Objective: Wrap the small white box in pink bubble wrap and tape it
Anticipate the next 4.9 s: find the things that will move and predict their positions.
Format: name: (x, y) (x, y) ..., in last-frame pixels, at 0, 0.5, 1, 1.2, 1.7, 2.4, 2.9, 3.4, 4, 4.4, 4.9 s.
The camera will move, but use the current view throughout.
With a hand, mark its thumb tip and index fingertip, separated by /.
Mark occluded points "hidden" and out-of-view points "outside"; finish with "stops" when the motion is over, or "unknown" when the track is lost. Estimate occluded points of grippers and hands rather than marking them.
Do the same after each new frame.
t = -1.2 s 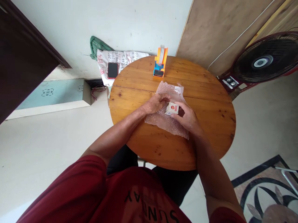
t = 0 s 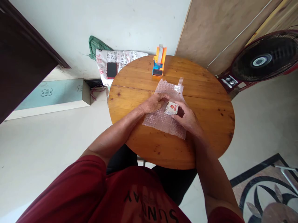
small white box with red logo: (172, 109) (172, 109) (172, 109) (172, 109) (172, 109) hidden hidden hidden (170, 116) stops
pink bubble wrap sheet: (166, 111) (166, 111) (166, 111) (166, 111) (171, 111) (174, 102) (173, 101) (172, 106) stops
left hand: (164, 104)/(171, 102) (163, 107)/(173, 105) (165, 107)/(172, 105) (164, 105)/(171, 101) (158, 130)/(163, 125) (169, 108)/(168, 109) (173, 106)/(172, 106) (170, 112)/(169, 112) (170, 113)/(168, 114) (169, 113)/(168, 113) (170, 112)/(169, 111)
right hand: (173, 115)/(173, 103) (173, 115)/(174, 103) (175, 116)/(179, 103) (181, 112)/(180, 101) (184, 110)/(179, 101) (187, 108)/(182, 104) (182, 108)/(181, 109) (178, 113)/(177, 114) (178, 113)/(181, 118) (177, 113)/(181, 115) (178, 112)/(178, 110)

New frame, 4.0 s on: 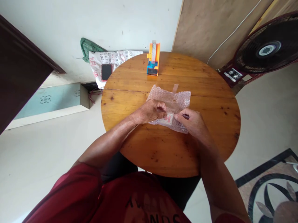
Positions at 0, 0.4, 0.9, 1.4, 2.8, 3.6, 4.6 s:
pink bubble wrap sheet: (169, 109) (169, 109) (168, 108) (166, 106) (162, 107) (165, 108) (172, 108)
left hand: (167, 116)/(165, 117) (166, 116)/(165, 116) (167, 115)/(166, 114) (167, 114)/(167, 114) (156, 116)/(153, 117) (161, 114)/(161, 113) (163, 119)/(165, 124)
right hand: (175, 116)/(180, 121) (175, 115)/(180, 117) (176, 114)/(176, 111) (169, 119)/(166, 119) (167, 118)/(164, 117) (167, 118)/(163, 117) (170, 120)/(169, 111)

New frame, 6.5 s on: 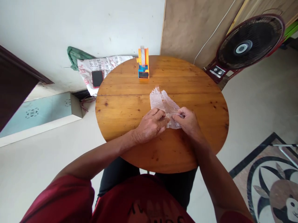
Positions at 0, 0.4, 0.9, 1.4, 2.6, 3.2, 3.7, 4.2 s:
pink bubble wrap sheet: (166, 109) (165, 108) (159, 106) (160, 107) (163, 109) stops
left hand: (166, 123)/(169, 120) (166, 123)/(168, 121) (166, 122)/(165, 122) (161, 124)/(166, 123) (164, 120)/(160, 121) (164, 121)/(165, 116) stops
right hand: (173, 115)/(178, 117) (171, 112)/(173, 109) (166, 112)/(165, 104) (167, 119)/(166, 100) (176, 117)/(170, 102) (171, 106)/(165, 110) (167, 106)/(162, 107) (171, 108)/(166, 108)

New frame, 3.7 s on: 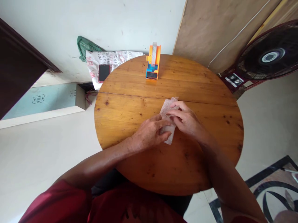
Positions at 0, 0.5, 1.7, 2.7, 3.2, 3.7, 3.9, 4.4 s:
left hand: (167, 132)/(171, 126) (167, 133)/(171, 126) (168, 133)/(170, 128) (168, 132)/(170, 126) (168, 132)/(170, 125) (169, 132)/(170, 125) (169, 132)/(170, 125) (168, 131)/(162, 123)
right hand: (174, 116)/(168, 116) (178, 118)/(172, 117) (172, 119)/(171, 123) (181, 107)/(179, 106) (172, 105)/(177, 107) (171, 106)/(173, 106) (172, 106)/(174, 106) (172, 111)/(175, 112)

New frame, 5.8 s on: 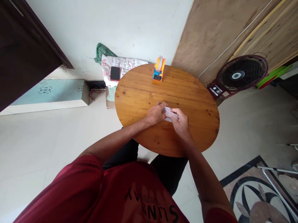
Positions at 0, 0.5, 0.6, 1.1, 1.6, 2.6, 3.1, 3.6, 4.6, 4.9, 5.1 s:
pink bubble wrap sheet: (170, 114) (169, 114) (170, 114) (169, 116) (170, 118) (166, 118) (169, 110) (169, 107) stops
left hand: (169, 113)/(168, 109) (166, 113)/(168, 111) (166, 113)/(168, 111) (164, 115)/(168, 109) (161, 119)/(170, 108) (161, 119)/(167, 116) (170, 109)/(169, 109) (169, 107)/(170, 106) (169, 107)/(169, 106) (171, 107)/(168, 104) (171, 110)/(168, 105)
right hand: (170, 115)/(169, 113) (172, 115)/(170, 113) (171, 116)/(169, 113) (171, 120)/(168, 115) (171, 118)/(168, 117) (170, 127)/(166, 115) (171, 113)/(173, 102) (168, 112)/(171, 102) stops

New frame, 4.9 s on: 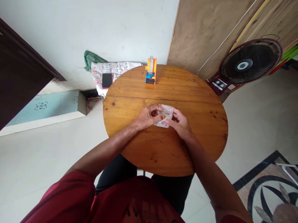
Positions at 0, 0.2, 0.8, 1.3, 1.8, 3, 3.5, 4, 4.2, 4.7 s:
left hand: (166, 116)/(163, 111) (167, 120)/(163, 112) (167, 120)/(165, 113) (168, 119)/(166, 115) (167, 117)/(162, 103) (168, 125)/(171, 115) (169, 128)/(173, 118) (172, 126)/(171, 118) (172, 125)/(171, 117) (169, 119)/(170, 114)
right hand: (165, 120)/(167, 108) (164, 121)/(166, 108) (165, 121)/(166, 108) (165, 120)/(165, 108) (166, 119)/(169, 107) (172, 116)/(173, 108) (178, 113)/(174, 113) (175, 116)/(170, 117) (173, 119)/(168, 119) (171, 120)/(166, 118)

